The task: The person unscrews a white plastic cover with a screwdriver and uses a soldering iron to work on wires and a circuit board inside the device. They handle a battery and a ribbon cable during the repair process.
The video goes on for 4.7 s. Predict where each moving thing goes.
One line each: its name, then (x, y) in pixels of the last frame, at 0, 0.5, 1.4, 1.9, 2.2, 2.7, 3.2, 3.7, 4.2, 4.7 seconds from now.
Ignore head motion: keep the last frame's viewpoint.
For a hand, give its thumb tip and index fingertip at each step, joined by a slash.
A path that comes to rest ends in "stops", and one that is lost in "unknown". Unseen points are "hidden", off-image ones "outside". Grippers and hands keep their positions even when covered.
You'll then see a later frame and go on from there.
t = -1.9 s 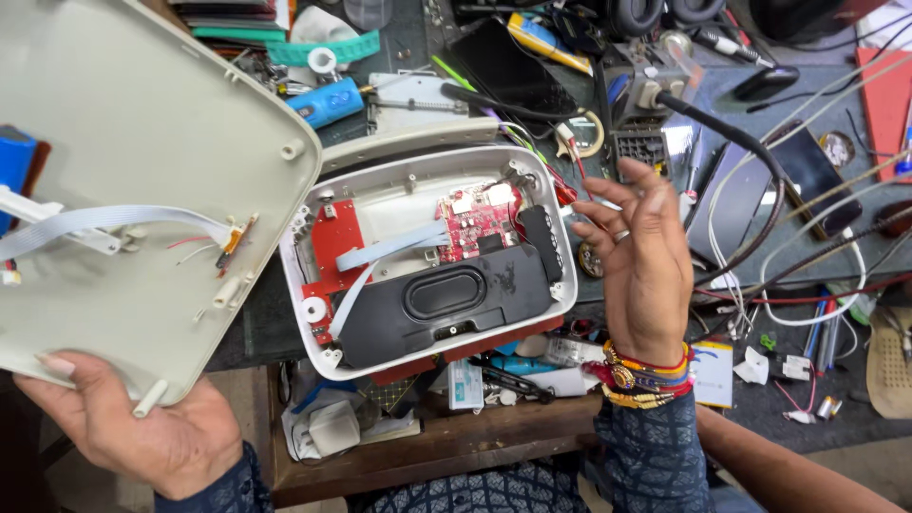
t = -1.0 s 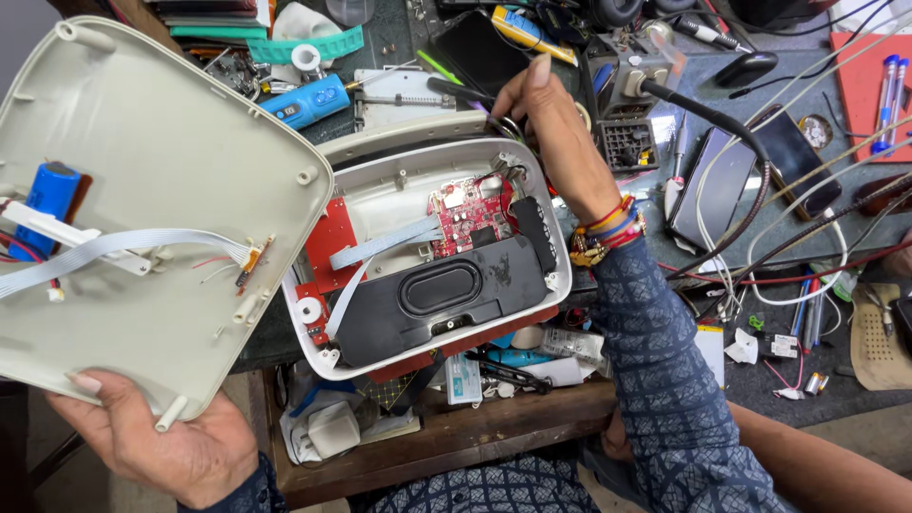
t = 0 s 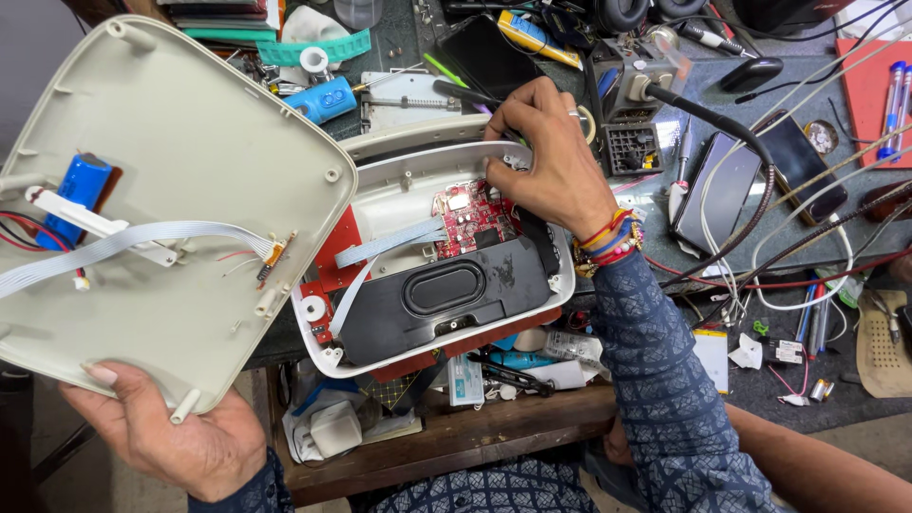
white plastic cover: (164, 214) (161, 213) (295, 197) (341, 155) (319, 173) (330, 176) (326, 183) (308, 183) (300, 185) (329, 203)
small red circuit board with ribbon cable: (274, 256) (273, 259) (411, 262) (367, 255) (343, 267) (351, 273) (334, 285) (327, 288) (331, 287) (397, 282)
left hand: (103, 367)/(63, 321) (101, 366)/(53, 322) (139, 333)/(128, 259) (312, 276)/(280, 221) (296, 278)/(265, 234) (304, 290)/(270, 239) (313, 292)/(270, 238) (322, 303)/(259, 248) (328, 299)/(252, 252) (289, 356)/(209, 289)
right hand: (492, 168)/(497, 141) (469, 159)/(495, 135) (428, 253)/(453, 189) (383, 270)/(441, 208) (355, 294)/(440, 215) (357, 293)/(468, 214) (370, 302)/(454, 245) (369, 320)/(494, 239) (364, 312)/(470, 217) (440, 266)/(448, 199)

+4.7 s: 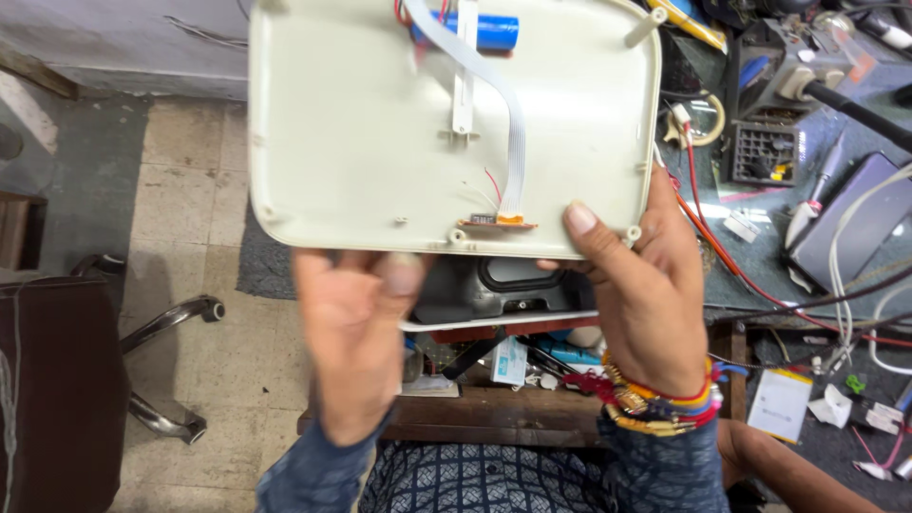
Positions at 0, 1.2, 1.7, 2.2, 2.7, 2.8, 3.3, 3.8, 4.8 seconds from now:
white plastic cover: (453, 121) (279, 157) (403, 178) (437, 179) (456, 183) stops
small red circuit board with ribbon cable: (499, 222) (339, 221) (464, 251) (504, 246) (521, 244) (521, 244) (528, 250) stops
left hand: (399, 267)/(327, 185) (215, 284)/(161, 222) (321, 277)/(282, 217) (363, 267)/(324, 219) (412, 277)/(304, 225) (436, 286)/(341, 233) (515, 294)/(513, 254) stops
right hand: (574, 209)/(590, 138) outside (543, 6)/outside unknown

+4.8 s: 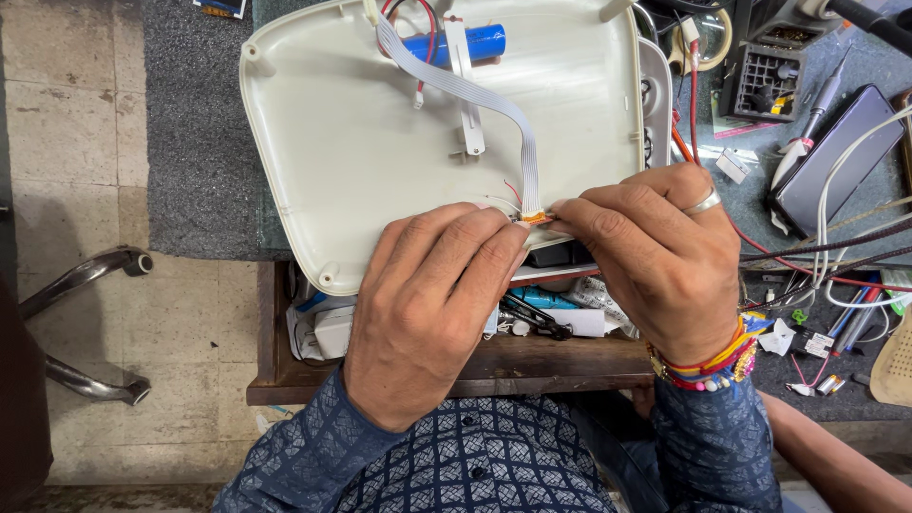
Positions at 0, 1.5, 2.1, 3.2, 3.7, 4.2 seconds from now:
right hand: (575, 221)/(567, 200) (570, 238)/(560, 202) (578, 233)/(563, 208) (572, 230)/(565, 204) (583, 239)/(559, 207) (587, 234)/(560, 209)

